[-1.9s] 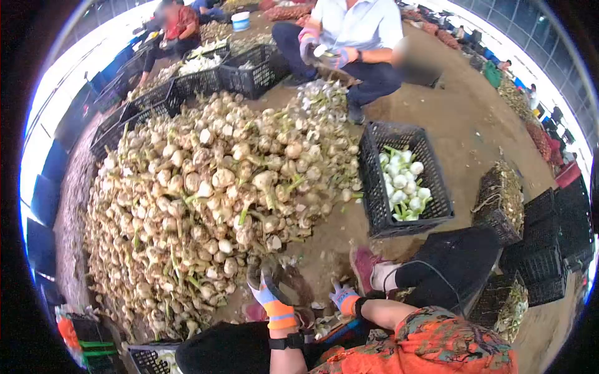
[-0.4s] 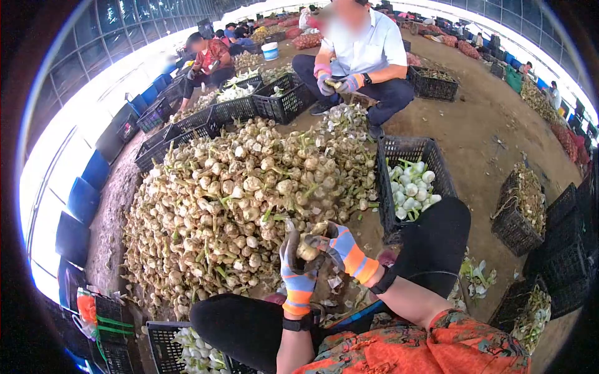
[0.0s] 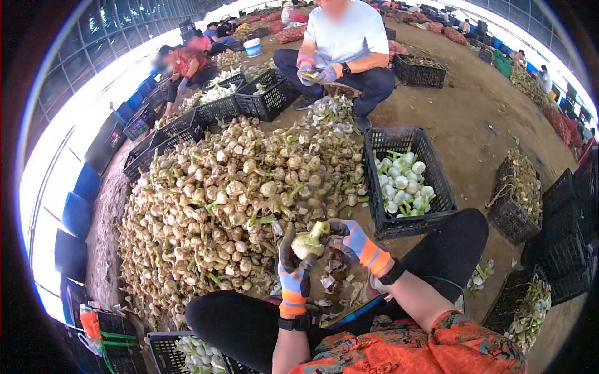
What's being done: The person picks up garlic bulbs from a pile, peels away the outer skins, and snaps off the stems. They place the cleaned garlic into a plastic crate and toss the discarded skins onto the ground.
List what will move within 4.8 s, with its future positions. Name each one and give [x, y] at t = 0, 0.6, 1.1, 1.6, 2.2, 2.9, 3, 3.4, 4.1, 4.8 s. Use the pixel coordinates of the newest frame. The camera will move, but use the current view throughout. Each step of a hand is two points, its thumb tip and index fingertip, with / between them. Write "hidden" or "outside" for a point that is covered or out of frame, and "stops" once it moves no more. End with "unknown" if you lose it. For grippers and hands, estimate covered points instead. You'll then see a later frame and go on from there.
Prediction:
garlic bulb with green stem: [307, 245] [297, 251] [284, 259] [293, 265] [283, 259] [297, 260] [312, 251] [390, 155] stops
left hand: [315, 255]/[293, 232] [289, 253]/[280, 239] [290, 265]/[273, 243] [302, 269]/[279, 247] [269, 257]/[269, 248] [265, 256]/[269, 243] [270, 252]/[268, 239] [269, 246]/[258, 241] [290, 252]/[272, 239] [289, 253]/[279, 239]
right hand: [328, 242]/[321, 224] [321, 246]/[315, 235] [322, 239]/[319, 227] [305, 259]/[296, 247] [309, 243]/[311, 228] [311, 242]/[295, 246] [322, 231]/[305, 236] [290, 200]/[293, 199] [293, 241]/[283, 238] [315, 245]/[309, 232]

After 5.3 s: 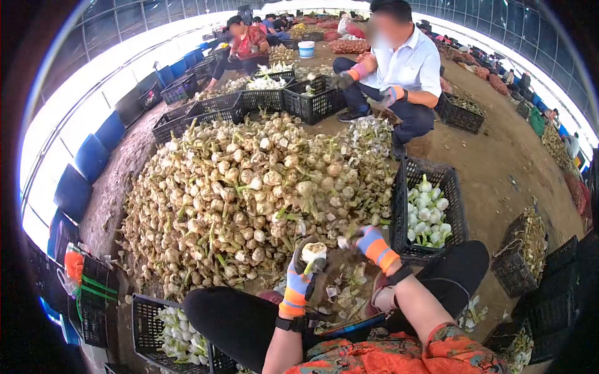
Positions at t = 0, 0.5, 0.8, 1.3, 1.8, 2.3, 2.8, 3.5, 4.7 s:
small garlic bulb with thin stem: [314, 252] [318, 258] [306, 248] [311, 252] [245, 254] [179, 284] hidden hidden hidden
garlic bulb with long stem: hidden hidden hidden hidden hidden hidden [312, 205] [306, 244] [324, 261]
left hand: [322, 261]/[312, 240] [330, 265]/[316, 240] [308, 254]/[299, 241] [297, 257]/[295, 246] [246, 260]/[245, 247] [188, 288]/[190, 275] [262, 252]/[245, 239] [305, 255]/[286, 238] [328, 272]/[319, 247]
right hand: [355, 238]/[351, 231] [333, 258]/[330, 243] [325, 262]/[327, 241] [341, 236]/[347, 225] [308, 247]/[303, 232] [299, 242]/[298, 236] [311, 204]/[309, 202] [319, 242]/[313, 232] [350, 234]/[347, 232]

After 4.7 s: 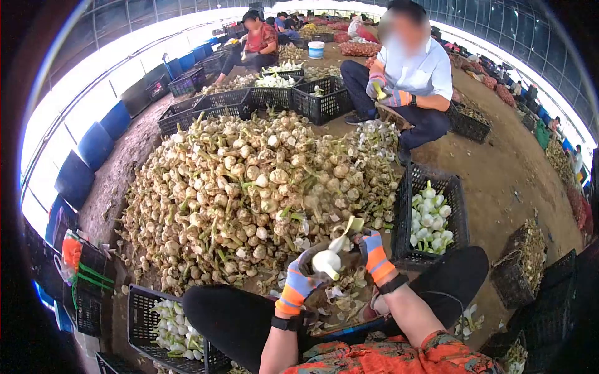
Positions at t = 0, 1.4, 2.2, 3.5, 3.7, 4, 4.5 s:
garlic bulb with long stem: [326, 262] [309, 262] [445, 210] stops
left hand: [332, 273]/[325, 247] [295, 248]/[307, 244] [284, 245]/[285, 237] [314, 249]/[313, 236] [321, 253]/[313, 235] [317, 249]/[316, 233] [314, 250]/[313, 238]
right hand: [355, 236]/[352, 234] [345, 251]/[350, 241] [323, 223]/[324, 220] [333, 244]/[334, 232] [341, 247]/[339, 233] [345, 253]/[342, 238] [349, 258]/[347, 243]

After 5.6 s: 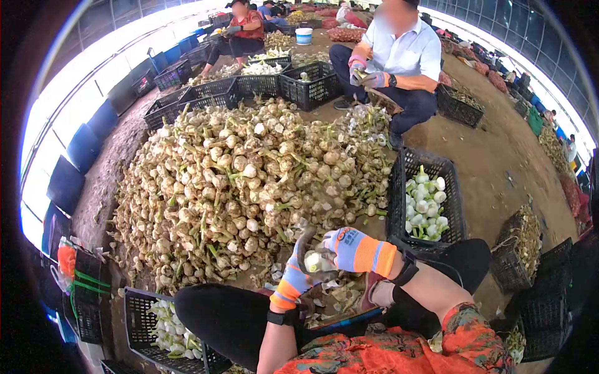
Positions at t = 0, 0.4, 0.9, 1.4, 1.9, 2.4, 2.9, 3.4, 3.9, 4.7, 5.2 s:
garlic bulb with long stem: [316, 261] [306, 257] [309, 251] [315, 245] [321, 251] [312, 241] [294, 235] [303, 241] [304, 239] [317, 246] [306, 253]
left hand: [335, 275]/[313, 233] [325, 265]/[307, 233] [318, 259]/[305, 238] [320, 252]/[308, 234] [328, 257]/[314, 238] [315, 250]/[307, 238] [280, 244]/[281, 236] [309, 248]/[301, 240] [289, 245]/[285, 236] [304, 247]/[303, 237] [284, 244]/[297, 236]
right hand: [330, 259]/[324, 246] [332, 256]/[326, 241] [333, 247]/[332, 234] [333, 242]/[332, 232] [340, 250]/[333, 233] [330, 255]/[330, 231] [350, 232]/[352, 225] [322, 253]/[326, 233] [344, 232]/[349, 224] [347, 236]/[345, 223] [333, 256]/[326, 236]

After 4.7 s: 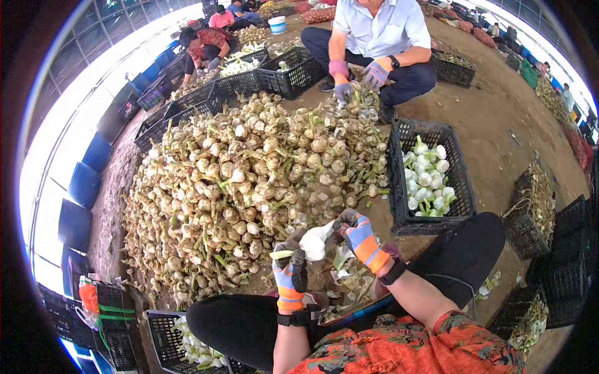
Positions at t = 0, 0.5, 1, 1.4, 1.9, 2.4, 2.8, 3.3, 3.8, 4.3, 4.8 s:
garlic bulb with long stem: [312, 245] [301, 255] [291, 259] [348, 228] hidden hidden hidden hidden hidden hidden hidden
large garlic bulb with thick stem: hidden hidden hidden hidden hidden [283, 238] [287, 244] [298, 251] [290, 249] stops
left hand: [296, 250]/[294, 239] [277, 248]/[289, 238] [273, 258]/[284, 253] [287, 244]/[283, 235] [275, 243]/[253, 237] [288, 246]/[266, 231] [298, 254]/[271, 238] [295, 256]/[282, 239] [302, 259]/[270, 240] [295, 256]/[271, 242] [297, 253]/[282, 240]
right hand: [344, 228]/[340, 214] [325, 256]/[314, 237] [315, 281]/[308, 272] [362, 219]/[345, 218] [269, 185]/[269, 187] [292, 229]/[288, 224] [307, 237]/[304, 225] [323, 255]/[308, 235] [317, 249]/[304, 235] [316, 249]/[307, 220] [314, 256]/[304, 229]

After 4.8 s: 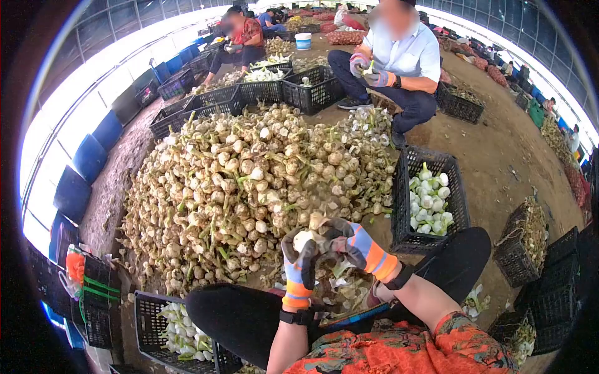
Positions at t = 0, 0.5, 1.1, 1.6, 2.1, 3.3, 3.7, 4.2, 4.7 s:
large garlic bulb with thick stem: [306, 241] [309, 241] [315, 244] [317, 248] [319, 247] [322, 243] [318, 247] [315, 240] [312, 240]
left hand: [313, 244]/[300, 232] [322, 247]/[294, 232] [313, 243]/[308, 234] [305, 242]/[303, 238] [314, 243]/[314, 236] [333, 252]/[315, 233] [321, 253]/[315, 236] [326, 249]/[305, 226] [316, 250]/[303, 230]
right hand: [333, 244]/[324, 222] [329, 235]/[324, 224] [335, 239]/[331, 225] [330, 242]/[325, 231] [338, 240]/[335, 227] [340, 237]/[334, 223] [364, 204]/[365, 195] [338, 238]/[338, 222] [357, 229]/[359, 213]

